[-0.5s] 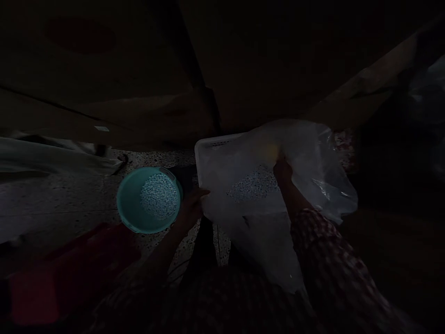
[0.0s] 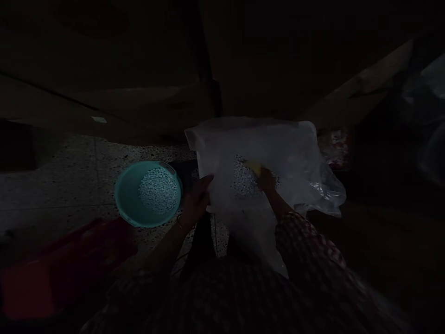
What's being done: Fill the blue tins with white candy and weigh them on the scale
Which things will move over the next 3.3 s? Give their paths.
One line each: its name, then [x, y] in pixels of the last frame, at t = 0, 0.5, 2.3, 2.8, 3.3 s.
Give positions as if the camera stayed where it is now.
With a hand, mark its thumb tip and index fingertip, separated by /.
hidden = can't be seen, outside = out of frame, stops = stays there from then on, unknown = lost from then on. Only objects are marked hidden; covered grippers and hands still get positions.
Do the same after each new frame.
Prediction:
yellow bowl: [246, 175] [239, 180] [129, 200] [136, 200] [248, 168]
left hand: [206, 194]/[213, 177] [201, 198]/[204, 178] [115, 203]/[129, 194] unknown
right hand: [257, 176]/[260, 165] [251, 185]/[249, 178] [139, 209]/[124, 209] [150, 227]/[163, 195] [248, 181]/[255, 164]

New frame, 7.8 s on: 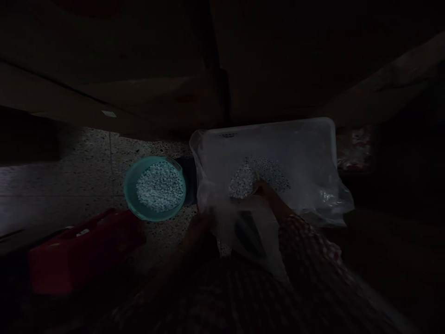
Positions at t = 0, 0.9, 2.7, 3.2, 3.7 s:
yellow bowl: [243, 181] [236, 198] hidden [241, 178] [259, 186]
right hand: [253, 185]/[250, 181] [258, 219]/[249, 197] unknown

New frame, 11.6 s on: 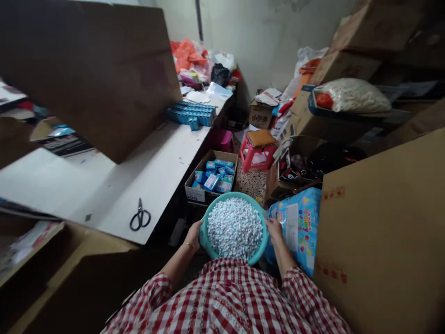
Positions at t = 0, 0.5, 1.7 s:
teal plastic basin: [234, 229] [251, 185] [234, 135]
left hand: [205, 223]/[208, 223] [227, 184]/[230, 183] [224, 139]/[225, 139]

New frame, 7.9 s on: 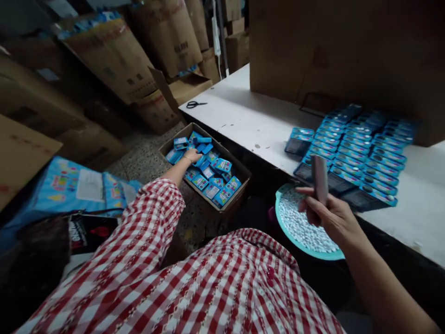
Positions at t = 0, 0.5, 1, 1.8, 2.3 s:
narrow metal scoop: [319, 182] [295, 208] [310, 217] [331, 230] [315, 217]
blue candy tin: hidden [215, 184] [243, 190] [257, 222] [286, 201]
left hand: [207, 152]/[205, 153] [215, 190]/[213, 183] [240, 187]/[241, 187] [245, 223]/[260, 221] [280, 207]/[282, 198]
right hand: [304, 197]/[294, 188] [296, 219]/[296, 213] unknown

